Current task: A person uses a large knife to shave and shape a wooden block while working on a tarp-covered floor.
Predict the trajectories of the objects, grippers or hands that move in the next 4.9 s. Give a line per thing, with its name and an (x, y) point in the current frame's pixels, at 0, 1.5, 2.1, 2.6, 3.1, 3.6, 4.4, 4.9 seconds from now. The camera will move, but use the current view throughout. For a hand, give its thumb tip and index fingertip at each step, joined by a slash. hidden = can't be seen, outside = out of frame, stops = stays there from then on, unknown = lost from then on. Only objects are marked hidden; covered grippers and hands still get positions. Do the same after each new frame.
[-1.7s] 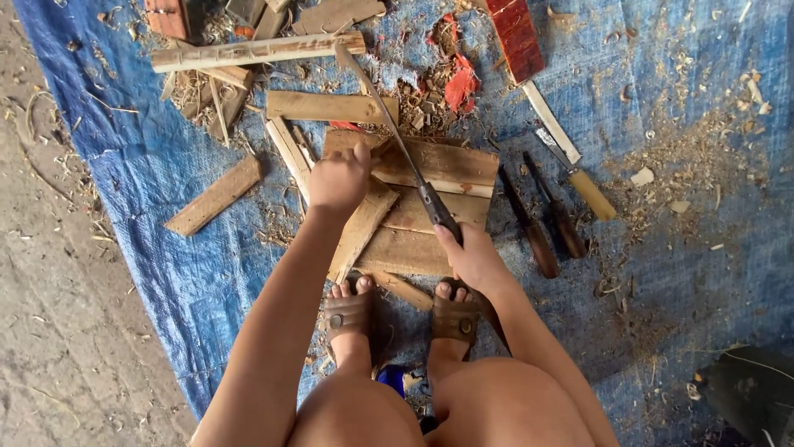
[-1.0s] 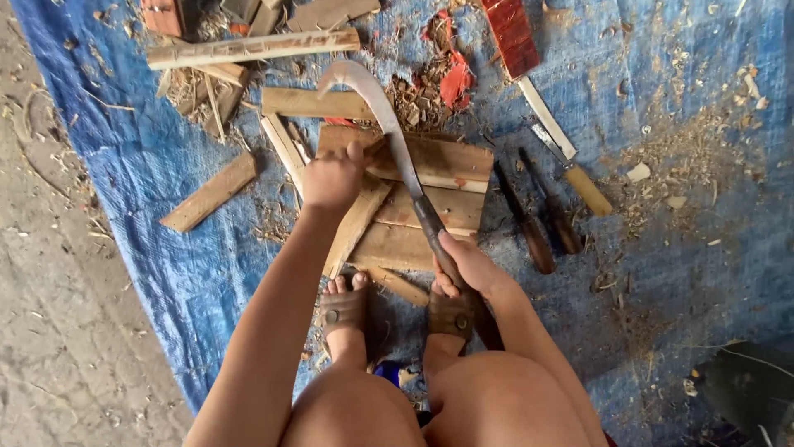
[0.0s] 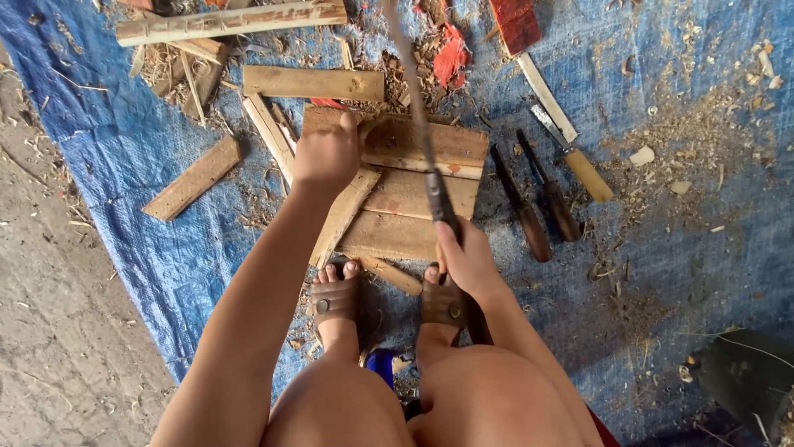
hooked billhook knife: (434, 178) (419, 196) (425, 186) (415, 191) (412, 184) (414, 195) (423, 194) (436, 186)
short notched wooden block: (360, 132) (359, 139) (361, 137) (353, 141) (358, 140) (358, 144) (367, 142) (371, 149)
left hand: (364, 136)/(346, 139) (355, 154)/(350, 152) (340, 157)/(339, 157) (353, 151)/(338, 153) (352, 154)/(341, 156) (348, 161)/(346, 166) (373, 149)/(353, 149) (371, 174)/(359, 143)
right hand: (440, 223)/(433, 246) (435, 234)/(444, 253) (434, 230)/(438, 267) (431, 235)/(437, 249) (422, 228)/(424, 258) (427, 235)/(434, 261) (433, 237)/(441, 259) (443, 229)/(441, 264)

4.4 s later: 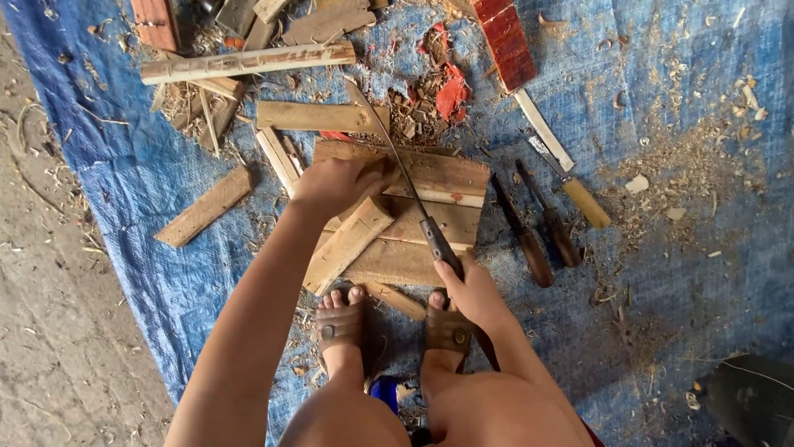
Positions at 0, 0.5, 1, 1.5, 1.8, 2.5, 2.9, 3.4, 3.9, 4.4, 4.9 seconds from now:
hooked billhook knife: (427, 221) (439, 214) (430, 218) (419, 217) (421, 198) (423, 208) (428, 219) (429, 212) (423, 219) (466, 200) (433, 211)
left hand: (378, 178)/(359, 178) (376, 201)/(365, 173) (366, 203)/(369, 182) (368, 186)/(358, 189) (363, 184)/(353, 186) (358, 181)/(356, 185) stops
right hand: (437, 262)/(444, 284) (446, 254)/(445, 289) (439, 259)/(440, 284) (430, 257)/(435, 283) (439, 246)/(445, 257) (431, 248)/(444, 295) (445, 261)/(469, 258) (437, 256)/(440, 279) (432, 256)/(441, 287) (468, 253)/(464, 283) (444, 252)/(441, 265)

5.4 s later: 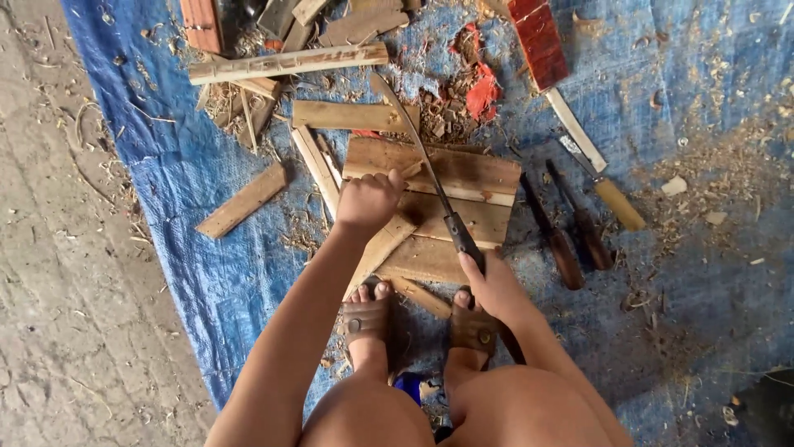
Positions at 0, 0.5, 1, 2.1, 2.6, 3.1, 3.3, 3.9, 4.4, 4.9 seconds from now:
hooked billhook knife: (450, 216) (462, 214) (449, 224) (465, 205) (447, 214) (484, 202) (456, 211) (447, 222) (450, 215) (447, 211)
left hand: (385, 187)/(387, 193) (387, 180)/(386, 189) (402, 186)/(393, 182) (386, 180)/(373, 179) (377, 183)/(373, 181) (382, 182)/(373, 179) (385, 179)/(378, 185) (377, 191)/(376, 194) (379, 185)/(383, 191) (379, 185)/(378, 186)
right hand: (460, 254)/(467, 278) (476, 253)/(472, 268) (460, 257)/(461, 297) (482, 256)/(481, 288) (462, 254)/(470, 280) (483, 250)/(482, 267) (474, 250)/(477, 276) (461, 260)/(461, 291) (457, 260)/(466, 279) (458, 251)/(466, 276)

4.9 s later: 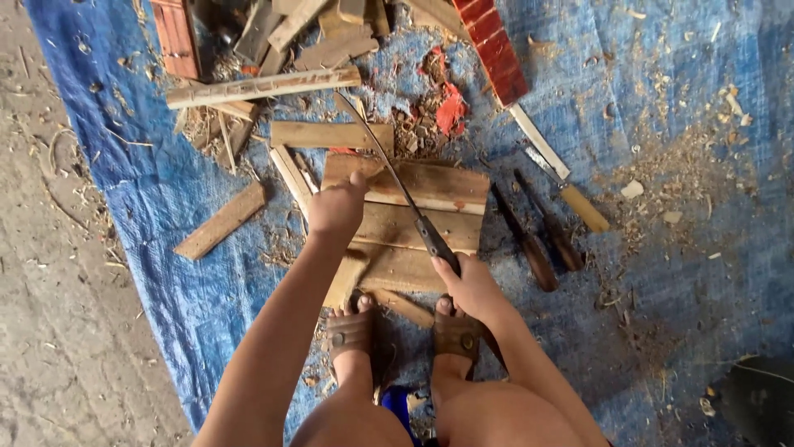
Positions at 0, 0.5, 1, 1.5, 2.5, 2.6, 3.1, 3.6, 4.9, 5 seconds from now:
hooked billhook knife: (421, 219) (412, 218) (421, 209) (414, 218) (415, 217) (414, 223) (409, 218) (411, 217) (434, 190) (441, 194)
right hand: (432, 256)/(443, 280) (420, 262)/(435, 284) (426, 258)/(443, 283) (422, 253)/(436, 298) (423, 253)/(434, 292) (424, 258)/(436, 303) (421, 257)/(428, 289) (422, 254)/(433, 282) (442, 242)/(445, 254) (442, 248)/(447, 244)

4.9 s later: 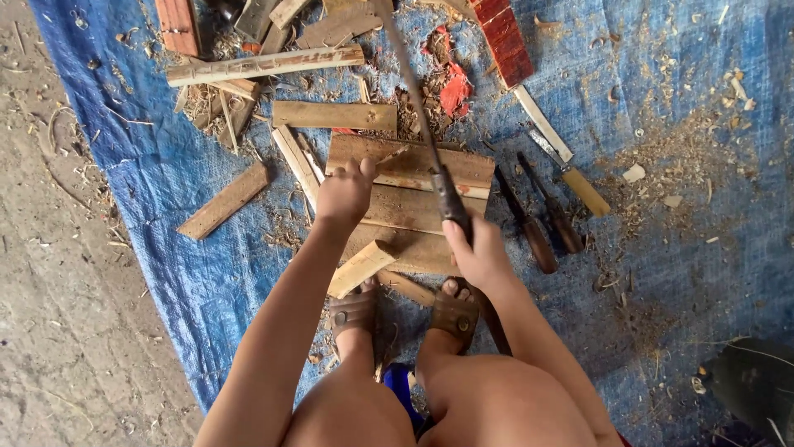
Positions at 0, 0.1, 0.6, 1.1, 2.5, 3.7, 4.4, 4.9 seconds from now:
hooked billhook knife: (439, 171) (446, 175) (418, 195) (476, 158) (413, 198) (415, 193) (407, 208) (430, 185)
short notched wooden block: (380, 161) (379, 163) (375, 168) (371, 165) (366, 165) stops
left hand: (369, 180)/(362, 179) (367, 179)/(363, 180) (356, 185)/(358, 186) (360, 183)/(358, 185) (357, 177)/(352, 179) (351, 183)/(352, 185) stops
right hand: (446, 222)/(449, 235) (446, 229)/(450, 225) (426, 235)/(435, 267) (469, 213)/(468, 225) (422, 238)/(436, 266) (421, 235)/(428, 271) (425, 238)/(426, 272) (436, 235)/(443, 237)

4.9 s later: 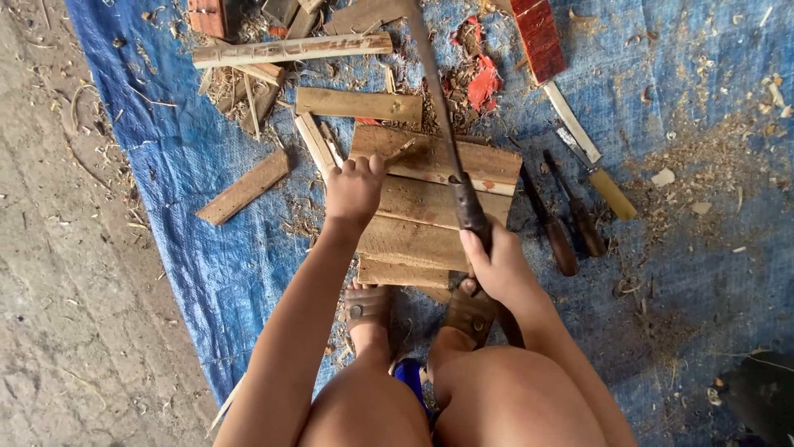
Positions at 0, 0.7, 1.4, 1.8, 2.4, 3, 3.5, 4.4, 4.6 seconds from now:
hooked billhook knife: (459, 179) (432, 206) (482, 196) (486, 199) (484, 201) (513, 198) (507, 208) (503, 240) (508, 237)
short notched wooden block: (388, 160) (387, 161) (414, 174) stops
light wooden slat: (404, 274) (404, 274) (404, 274) (404, 274) (421, 303) (555, 253) (617, 193) (715, 179) (731, 177)
left hand: (369, 176)/(372, 175) (372, 175)/(372, 176) (426, 193)/(416, 139) (359, 274)/(349, 278) (380, 280)/(371, 278) (423, 223)/(407, 218) (472, 197)/(453, 183) (447, 200)/(449, 191) (447, 202)/(451, 195)
right hand: (463, 230)/(468, 233) (443, 243)/(447, 270) (482, 237)/(469, 260) (486, 239)/(475, 261) (487, 242)/(476, 264) (512, 241)/(497, 260) (509, 254)/(496, 268) (515, 286)/(522, 282) (517, 275)/(519, 279)

